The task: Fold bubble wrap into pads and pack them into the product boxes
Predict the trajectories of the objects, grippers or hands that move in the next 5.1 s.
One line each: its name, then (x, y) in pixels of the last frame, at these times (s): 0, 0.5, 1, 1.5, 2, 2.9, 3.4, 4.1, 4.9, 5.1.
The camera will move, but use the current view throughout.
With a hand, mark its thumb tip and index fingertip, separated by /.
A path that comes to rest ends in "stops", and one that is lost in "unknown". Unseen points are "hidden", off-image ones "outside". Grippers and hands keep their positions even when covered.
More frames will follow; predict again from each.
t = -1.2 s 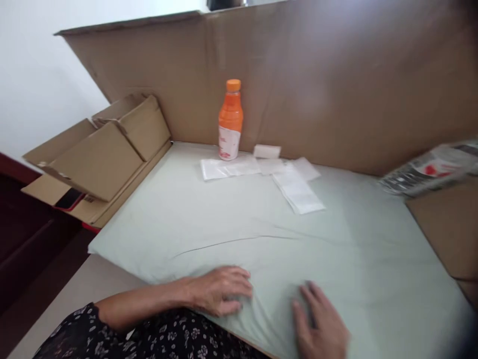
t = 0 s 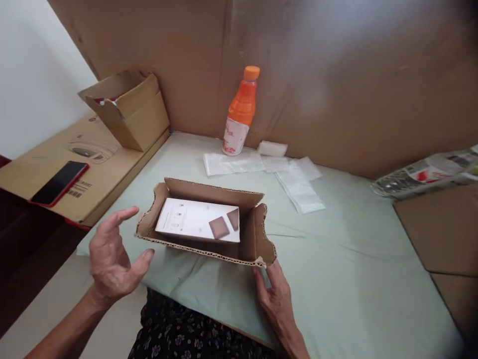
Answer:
open cardboard box with white carton inside: (205, 227) (199, 240) (201, 230) (203, 217) (230, 150) (226, 148) stops
long bubble wrap strip: (234, 164) (234, 163) (328, 195) (319, 213) (319, 213) (319, 213) (313, 211) (249, 281) (242, 301) (256, 262)
left hand: (155, 244)/(129, 211) (175, 255)/(170, 233) unknown
right hand: (258, 266)/(253, 249) (234, 185)/(228, 184) (328, 211)/(328, 206) (242, 254)/(246, 226) (249, 185)/(251, 175) (236, 220)/(236, 208) (350, 215)/(349, 209) outside/(232, 340) outside outside/(215, 329)

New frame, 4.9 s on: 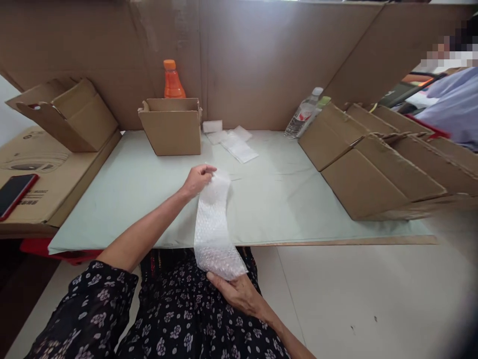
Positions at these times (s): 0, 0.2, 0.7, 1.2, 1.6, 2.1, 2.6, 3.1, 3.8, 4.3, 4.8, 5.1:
open cardboard box with white carton inside: (173, 127) (173, 127) (173, 127) (173, 127) (173, 127) (173, 127) (173, 127) (173, 127) (178, 125) (199, 160) (194, 159) (191, 158)
long bubble wrap strip: (214, 227) (218, 199) (220, 196) (218, 192) (215, 195) (214, 194) (214, 198) (214, 198) (231, 205) (287, 150) (230, 133) (228, 143)
left hand: (211, 178)/(217, 171) (211, 165)/(215, 153) (200, 229)/(215, 219) (204, 207)/(206, 192) (203, 218)/(209, 202) (204, 214)/(208, 200) (205, 209)/(211, 194) (199, 205)/(193, 189) (178, 119)/(177, 96) (194, 160)/(213, 145) (173, 173)/(180, 161) (188, 146)/(197, 138)
right hand: (209, 270)/(199, 259) (206, 246)/(196, 244) (212, 231)/(204, 244) (223, 227)/(218, 213) (221, 216)/(216, 215) (219, 215)/(213, 211) (221, 211)/(215, 207) (219, 204)/(215, 199) (233, 204)/(233, 207) (268, 161)/(278, 148) (233, 138)/(234, 134) (230, 147)/(231, 146)

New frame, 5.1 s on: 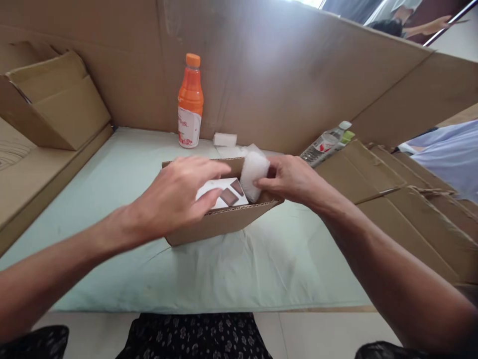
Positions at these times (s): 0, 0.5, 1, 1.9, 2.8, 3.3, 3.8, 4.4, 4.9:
open cardboard box with white carton inside: (217, 202) (222, 204) (222, 204) (263, 213) (335, 181) (339, 176) stops
open cardboard box with snack bags inside: (52, 100) (52, 100) (52, 100) (52, 100) (52, 100) (52, 100) (52, 100) (44, 88) (137, 177)
long bubble wrap strip: (255, 175) (254, 185) (249, 188) (295, 211) hidden hidden hidden hidden hidden
left hand: (216, 185)/(229, 174) (242, 179)/(255, 179) (150, 199)/(147, 179) (220, 229)/(218, 214) unknown
right hand: (261, 183)/(263, 182) (259, 184)/(264, 183) (266, 180)/(270, 188) (284, 246)/(291, 249) (324, 219)/(335, 206) (330, 216)/(333, 205) (297, 225)/(294, 217) (262, 242)/(258, 227) (248, 237)/(248, 221)

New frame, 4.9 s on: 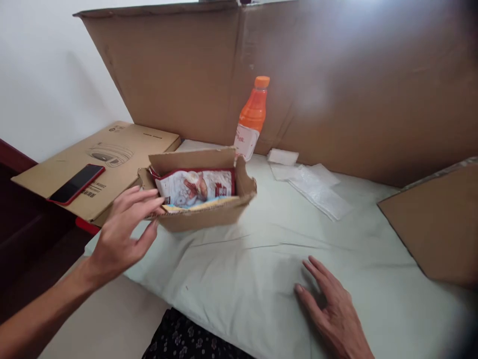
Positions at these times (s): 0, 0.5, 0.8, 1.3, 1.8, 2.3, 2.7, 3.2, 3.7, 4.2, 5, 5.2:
open cardboard box with snack bags inside: (198, 191) (218, 211) (266, 191) (260, 188) (272, 191) (252, 164) (248, 153) stops
square bubble wrap sheet: (321, 195) (321, 195) (321, 195) (331, 211) (337, 260) (327, 245) (327, 245) (327, 245) (286, 262) (255, 277) (250, 256) (252, 252)
left hand: (156, 219)/(162, 195) (198, 238)/(191, 221) (236, 222)/(223, 206) (231, 222)/(223, 210) (233, 220)/(226, 207) (219, 184)/(218, 176) (217, 178)/(210, 167) (239, 293)/(254, 284) (263, 294)/(256, 270) (265, 294)/(263, 290) (240, 251)/(250, 237) (238, 252)/(246, 239)
right hand: (300, 284)/(302, 263) (261, 270)/(263, 235) (300, 231)/(294, 209) (349, 221)/(349, 214) (316, 251)/(314, 229) (269, 197)/(272, 197) (265, 190)/(265, 182) (275, 283)/(264, 267) (307, 285)/(300, 275) (269, 310)/(264, 278) (249, 260)/(247, 237) (274, 264)/(271, 244)

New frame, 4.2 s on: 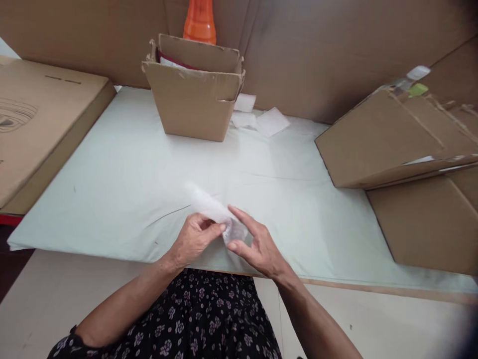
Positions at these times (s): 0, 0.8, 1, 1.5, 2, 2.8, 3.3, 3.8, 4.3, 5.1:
square bubble wrap sheet: (217, 212) (215, 199) (217, 197) (218, 199) (219, 193) (221, 188) (207, 201) (189, 217) (187, 219) (186, 207)
left hand: (226, 223)/(226, 221) (205, 198)/(214, 184) (205, 200)/(212, 188) (200, 208)/(207, 188) (194, 193)/(195, 184) (196, 184)/(194, 177) (166, 198)/(182, 172) (183, 226)/(201, 220) (182, 226)/(196, 224) (183, 223)/(182, 201)
right hand: (230, 234)/(227, 213) (215, 203)/(212, 185) (238, 202)/(234, 187) (255, 217)/(243, 216) (248, 201)/(250, 182) (250, 185)/(253, 186) (207, 232)/(202, 236) (206, 223)/(197, 213) (216, 250)/(203, 247) (203, 219)/(202, 210)

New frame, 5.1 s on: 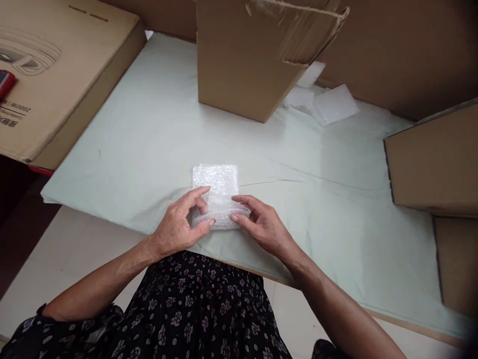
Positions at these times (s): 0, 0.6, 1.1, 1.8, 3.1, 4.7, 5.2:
open cardboard box with snack bags inside: (255, 55) (255, 55) (255, 55) (255, 55) (289, 185) (203, 136) outside
square bubble wrap sheet: (217, 197) (215, 200) (209, 205) (224, 210) (356, 133) (210, 149) (210, 149)
left hand: (209, 214)/(212, 189) (201, 207)/(213, 194) (201, 212)/(210, 190) (212, 204)/(227, 179) (238, 191)/(260, 195) (184, 188)/(175, 156) (382, 268)/(381, 228)
right hand: (232, 213)/(230, 201) (234, 225)/(227, 210) (223, 209)/(212, 202) (229, 209)/(222, 194) (376, 127)/(360, 127) (265, 211)/(288, 175) (450, 348)/(452, 344)

